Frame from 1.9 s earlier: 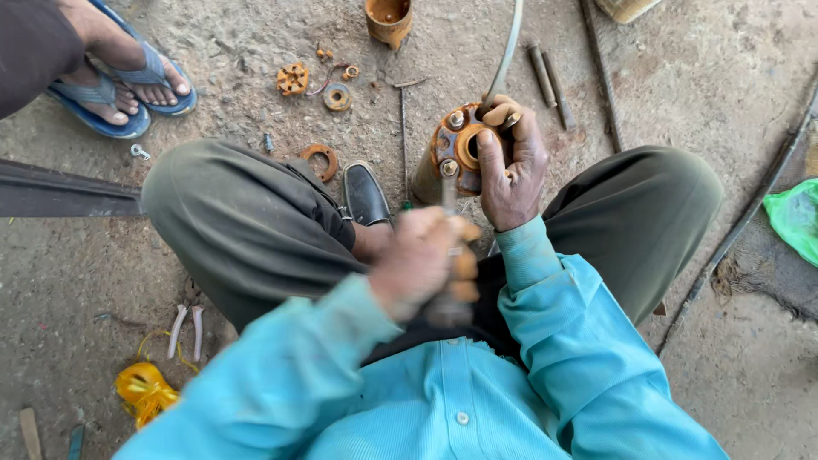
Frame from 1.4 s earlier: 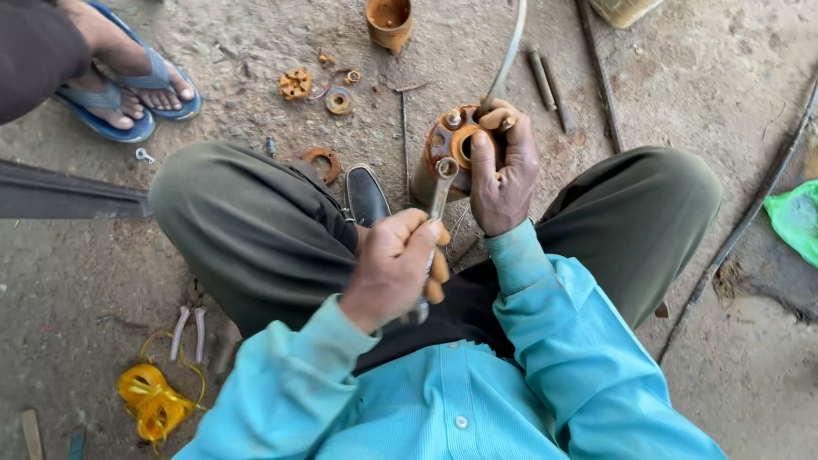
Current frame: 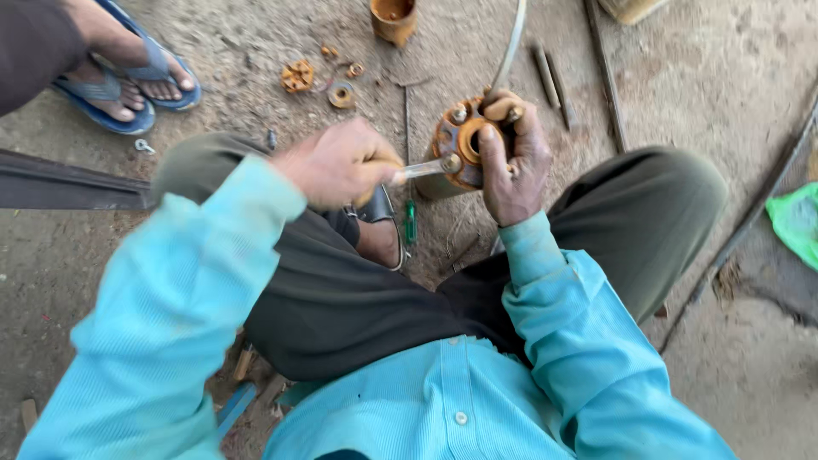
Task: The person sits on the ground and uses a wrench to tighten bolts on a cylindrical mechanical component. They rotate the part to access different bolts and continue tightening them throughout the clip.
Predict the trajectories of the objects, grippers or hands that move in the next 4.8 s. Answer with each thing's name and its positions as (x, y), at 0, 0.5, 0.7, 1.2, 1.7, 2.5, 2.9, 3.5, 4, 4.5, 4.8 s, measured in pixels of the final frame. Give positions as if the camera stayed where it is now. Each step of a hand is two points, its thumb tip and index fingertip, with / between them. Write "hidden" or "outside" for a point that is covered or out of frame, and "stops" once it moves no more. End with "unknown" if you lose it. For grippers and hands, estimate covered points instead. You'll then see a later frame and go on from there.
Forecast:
steel combination wrench: (383, 178) (455, 226) (457, 229) (430, 221) (487, 215) (427, 226) (386, 176) (425, 212) (419, 213) (372, 139) (366, 133)
left hand: (412, 178)/(413, 187) (460, 211)/(475, 226) (462, 206)/(476, 220) (433, 211)/(445, 230) (483, 197)/(496, 211) (440, 204)/(457, 214) (405, 174)/(408, 169) (428, 211)/(440, 162) (414, 221)/(435, 165) (374, 136)/(352, 122) (386, 157)/(377, 123)
right hand: (487, 125)/(491, 113) (494, 119)/(498, 108) (496, 120)/(500, 109) (493, 111)/(495, 103) (492, 112)/(499, 103) (488, 125)/(495, 119) (487, 112)/(494, 103) (480, 103)/(494, 90) (484, 115)/(493, 108) stops

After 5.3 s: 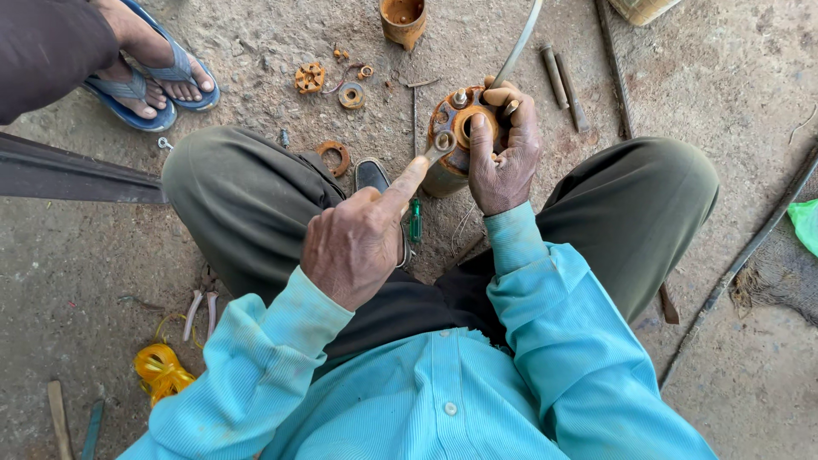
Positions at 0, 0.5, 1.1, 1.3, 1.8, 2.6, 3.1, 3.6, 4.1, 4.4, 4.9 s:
steel combination wrench: (397, 195) (412, 205) (359, 129) (378, 181) (384, 184) (408, 202) (370, 150) (407, 197) (410, 201) (363, 131) (378, 170)
left hand: (398, 208)/(421, 154) (407, 223)/(419, 161) (376, 145)/(371, 123) (379, 192)/(380, 166) (387, 196)/(389, 161) (399, 213)/(418, 152) (360, 154)/(400, 119) (400, 219)/(420, 159) (407, 216)/(411, 159) (351, 107)/(342, 102) (387, 179)/(394, 136)
right hand: (477, 115)/(489, 97) (474, 121)/(485, 108) (467, 121)/(487, 108) (489, 120)/(499, 92) (512, 105)/(513, 90) (463, 123)/(490, 112) (461, 116)/(490, 104) (464, 116)/(489, 107) (462, 121)/(487, 115) (458, 128)/(487, 112) (464, 119)/(491, 106)

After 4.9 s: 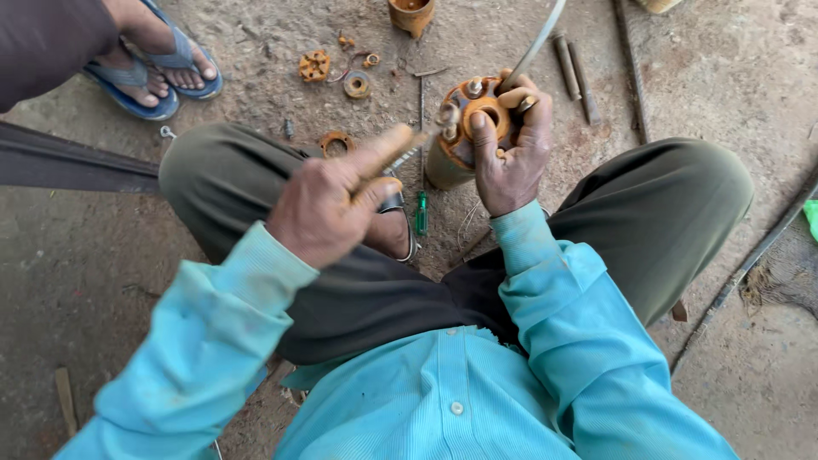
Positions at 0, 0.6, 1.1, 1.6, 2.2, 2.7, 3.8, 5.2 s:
steel combination wrench: (387, 166) (419, 191) (369, 139) (387, 165) (400, 182) (364, 111) (400, 179) (402, 179)
left hand: (397, 176)/(404, 131) (406, 210)/(423, 151) (391, 148)/(356, 138) (380, 180)/(396, 128) (398, 206)/(407, 149) (360, 121)/(339, 101) (393, 190)/(404, 139) (393, 199)/(407, 142)
right hand: (477, 112)/(504, 100) (476, 114)/(504, 100) (469, 123)/(500, 110) (470, 118)/(500, 101) (471, 118)/(499, 103) (461, 112)/(496, 96) (454, 123)/(493, 86) (450, 155)/(493, 83)

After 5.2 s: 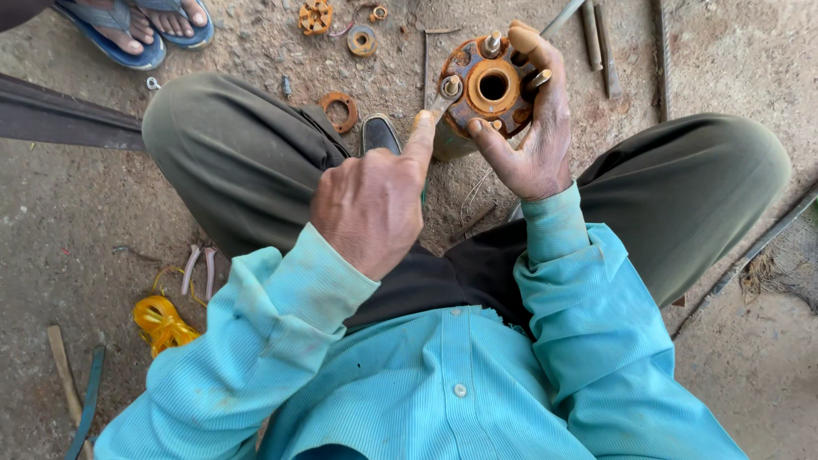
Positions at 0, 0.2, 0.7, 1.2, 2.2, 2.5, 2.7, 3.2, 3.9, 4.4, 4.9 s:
steel combination wrench: (413, 147) (399, 133) (362, 102) (360, 32) (362, 54) (357, 41) (377, 130) (405, 145) (363, 98) (359, 79) (390, 134)
left hand: (403, 168)/(421, 106) (394, 173)/(411, 106) (367, 95)/(350, 82) (373, 59)/(361, 35) (370, 29)/(354, 13) (377, 67)/(360, 59) (376, 142)/(390, 91) (403, 176)/(419, 100) (369, 106)/(346, 80) (375, 95)/(347, 83) (396, 152)/(404, 155)
right hand: (466, 123)/(519, 43) (454, 110)/(514, 36) (460, 119)/(499, 55) (447, 129)/(497, 32) (448, 113)/(496, 35) (449, 120)/(493, 28) (443, 127)/(490, 24) (440, 131)/(491, 27) (445, 135)/(495, 58) (446, 145)/(493, 20) (487, 144)/(525, 92)

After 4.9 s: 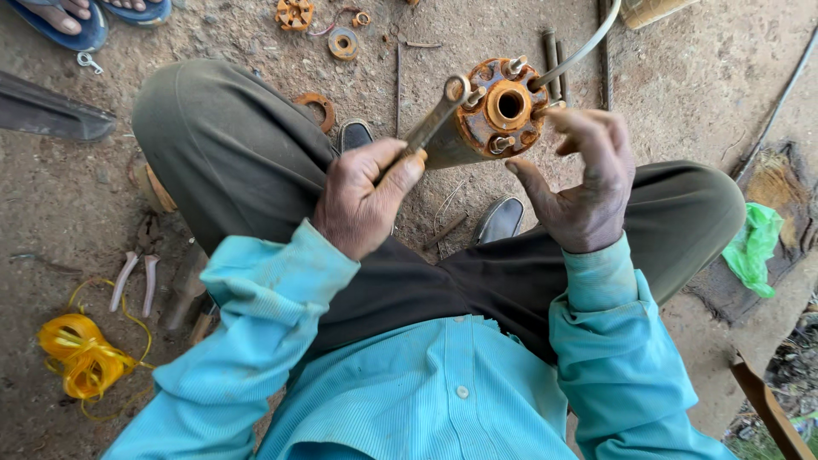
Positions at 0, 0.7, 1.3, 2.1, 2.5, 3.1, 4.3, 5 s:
steel combination wrench: (412, 144) (452, 206) (521, 224) (538, 206) (444, 206) (508, 230) (488, 228) (440, 190)
left hand: (420, 162)/(421, 165) (458, 215)/(467, 219) (531, 217)/(534, 227) (531, 190)/(548, 202) (478, 192)/(482, 213) (518, 228)/(518, 242) (496, 229)/(500, 245) (438, 199)/(434, 222)
right hand: (502, 161)/(545, 117) (502, 150)/(526, 146) (544, 116)/(544, 97) (532, 120)/(529, 104) (528, 118)/(529, 103) (539, 117)/(533, 98) (525, 127)/(528, 102) (522, 127)/(528, 104)

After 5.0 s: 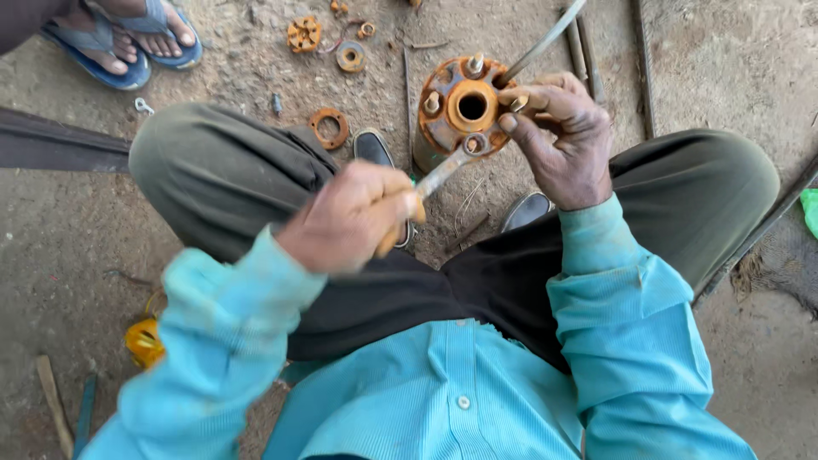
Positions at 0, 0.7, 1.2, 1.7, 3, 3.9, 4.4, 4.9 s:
steel combination wrench: (413, 195) (517, 217) (409, 203) (473, 222) (493, 221) (462, 233) (459, 212) (463, 195)
rusty cylindrical pump motor with cable: (463, 112) (464, 112) (462, 113) (464, 113) (460, 116) (472, 126) (496, 104) (494, 101)
left hand: (410, 206)/(411, 228) (520, 209)/(539, 221) (421, 211)/(419, 229) (475, 225)/(492, 239) (496, 221)/(517, 233) (464, 236)/(477, 255) (466, 211)/(479, 231) (467, 188)/(489, 205)
right hand: (501, 121)/(505, 96) (505, 115)/(507, 94) (500, 113)/(502, 95) (477, 77)/(466, 43) (478, 66)/(456, 63) (515, 77)/(486, 74) (536, 77)/(533, 59) (529, 77)/(535, 52)

